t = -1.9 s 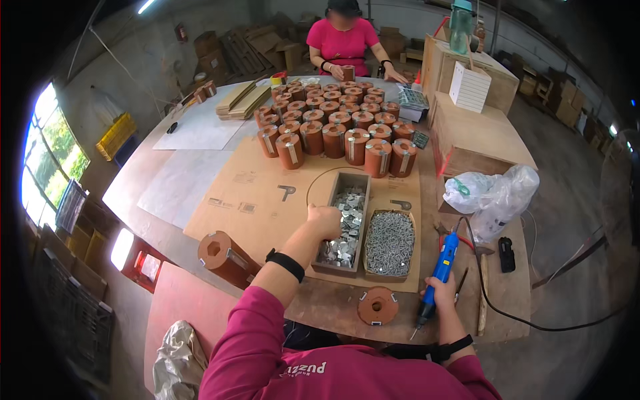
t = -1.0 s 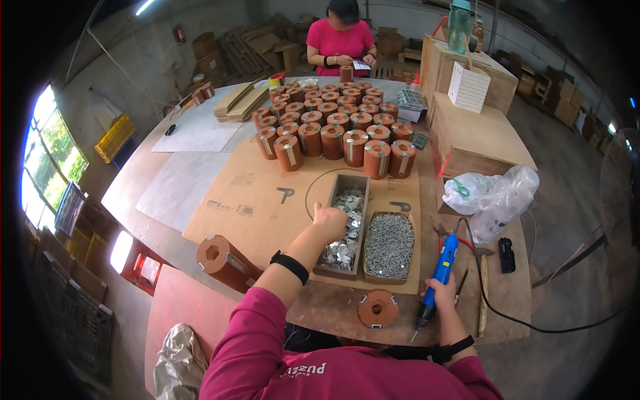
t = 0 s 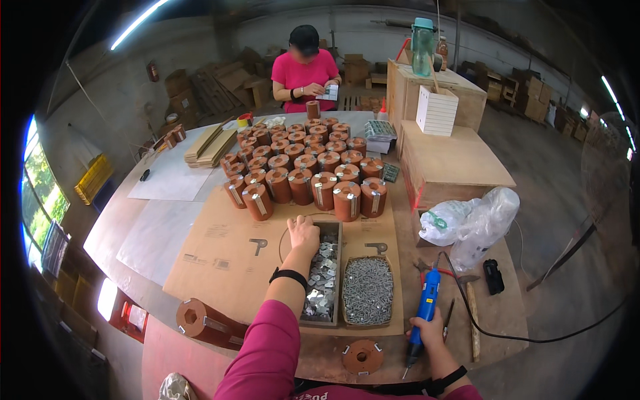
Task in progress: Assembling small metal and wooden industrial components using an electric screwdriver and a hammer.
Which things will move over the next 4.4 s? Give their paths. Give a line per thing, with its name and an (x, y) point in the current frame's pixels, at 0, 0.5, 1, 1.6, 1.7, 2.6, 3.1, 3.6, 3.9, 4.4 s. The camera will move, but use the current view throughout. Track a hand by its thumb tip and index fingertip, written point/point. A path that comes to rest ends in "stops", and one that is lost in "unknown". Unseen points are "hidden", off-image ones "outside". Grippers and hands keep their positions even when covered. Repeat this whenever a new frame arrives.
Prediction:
left hand: (316, 235)/(316, 233) (332, 236)/(327, 235) (330, 235)/(333, 235) (322, 217)/(319, 218) (318, 211)/(315, 213) (292, 357)/(289, 336) (329, 259)/(334, 248) (331, 271)/(331, 258) (324, 296)/(324, 280) (306, 302)/(310, 299)

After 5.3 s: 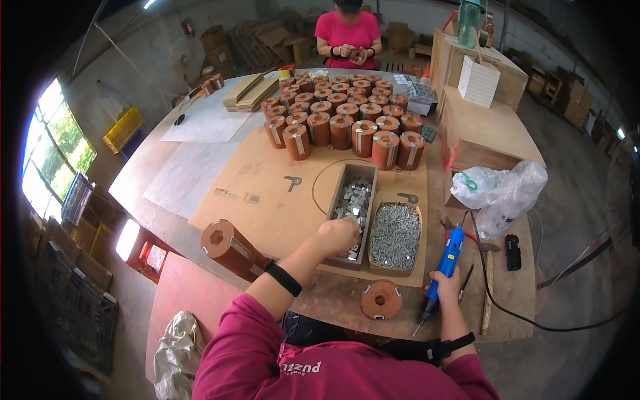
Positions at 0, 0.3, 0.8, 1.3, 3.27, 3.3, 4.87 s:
left hand: (355, 242)/(354, 237) (301, 279)/(295, 274) (322, 274)/(325, 263) (348, 240)/(343, 231) (376, 312)/(381, 309) (375, 315)/(380, 312) (386, 240)/(388, 228)

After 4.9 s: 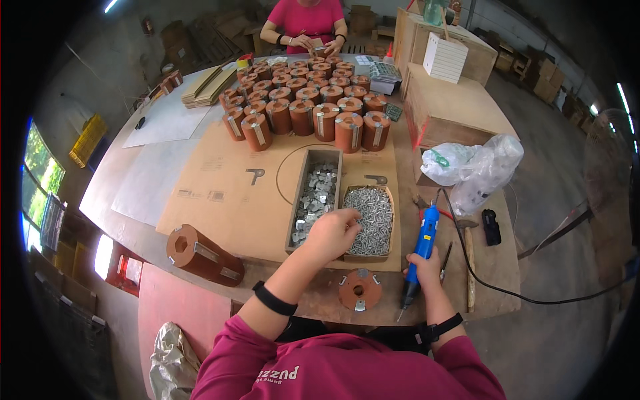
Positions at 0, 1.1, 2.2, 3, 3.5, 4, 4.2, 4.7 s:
blue electric screwdriver: (421, 251) (420, 251) (500, 307) (498, 316) (482, 261) (471, 261) (447, 253) (429, 264)
small silver screw: hidden hidden (367, 327) (371, 336) (366, 307) hidden hidden hidden
left hand: (357, 226)/(358, 214) (366, 240)/(359, 234) (364, 333)/(367, 326) (366, 341)/(370, 337) (361, 314)/(362, 310) (367, 309)/(368, 299) (353, 309)/(366, 300) (349, 303)/(364, 294)
right hand: (410, 256)/(422, 248) (408, 255)/(420, 247) (490, 321)/(510, 252) (464, 337)/(493, 262) (407, 286)/(445, 231) (399, 280)/(437, 227) (381, 279)/(415, 231) (366, 287)/(397, 243)

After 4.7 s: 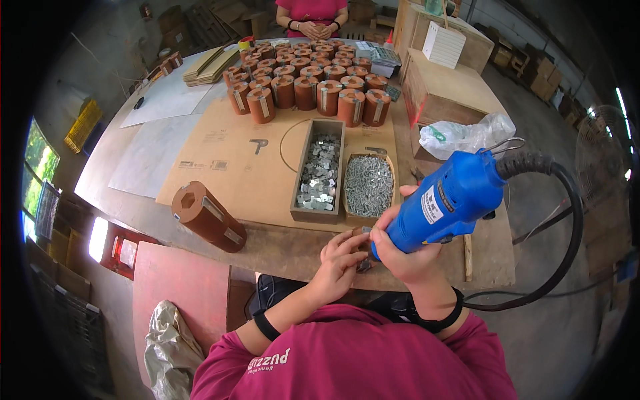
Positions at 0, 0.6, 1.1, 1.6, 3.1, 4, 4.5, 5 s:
blue electric screwdriver: (435, 208) (423, 205) (418, 195) (420, 191) (426, 232) stops
small silver metal plate: (366, 230) hidden hidden hidden (375, 254) (366, 263) (362, 266) (362, 267)
left hand: (353, 266)/(368, 257) (372, 272)/(367, 249) (373, 274)/(367, 253) (373, 273)/(365, 251) (357, 273)/(357, 250) (367, 271)/(363, 253) (359, 274)/(363, 257) (363, 276)/(367, 258)
right hand: (377, 233)/(405, 189) (370, 233)/(389, 200) (370, 226)/(390, 192) (370, 224)/(394, 187) (412, 233)/(418, 231) stops

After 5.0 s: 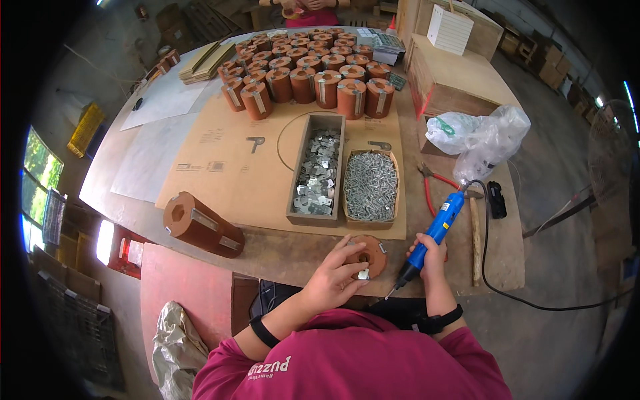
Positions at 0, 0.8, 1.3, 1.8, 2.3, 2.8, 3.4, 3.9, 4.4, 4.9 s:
blue electric screwdriver: (432, 234) (432, 233) (430, 235) (429, 234) (452, 210) (536, 222) (535, 250) (519, 255) (508, 265) (506, 246)
small silver screw: hidden hidden hidden hidden hidden hidden (373, 254) (370, 266) (371, 274) (374, 275)
left hand: (364, 283)/(368, 266) (366, 284)/(367, 261) (361, 200)/(370, 191) (355, 198)/(361, 190) (358, 195)/(359, 193) (364, 198)/(365, 193) (368, 256)/(371, 243) (363, 266)/(368, 261) (362, 277)/(367, 273) (369, 280)/(372, 278)

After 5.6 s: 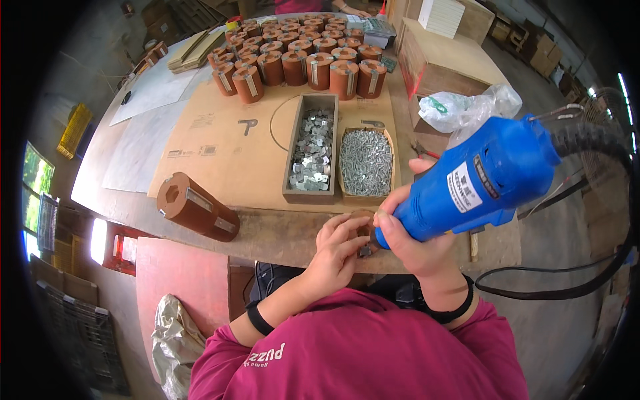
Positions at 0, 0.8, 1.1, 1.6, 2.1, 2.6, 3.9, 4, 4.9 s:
blue electric screwdriver: (460, 190) (432, 189) (428, 180) (429, 171) (430, 181) (454, 169) (481, 189) (481, 193) (426, 213)
left hand: (352, 257)/(367, 242) (367, 261)/(367, 238) (372, 261)/(367, 238) (370, 261)/(367, 241) (371, 259)/(367, 241) (365, 261)/(366, 238) (382, 257)/(368, 222) (383, 256)/(369, 223) (367, 248)/(358, 228)
right hand: (378, 220)/(408, 167) (366, 222)/(392, 175) (365, 218)/(388, 172) (368, 212)/(390, 168) (367, 218)/(387, 171) (395, 191)/(420, 143) (457, 187)/(471, 164) (462, 188)/(474, 169) (415, 211)/(420, 209)

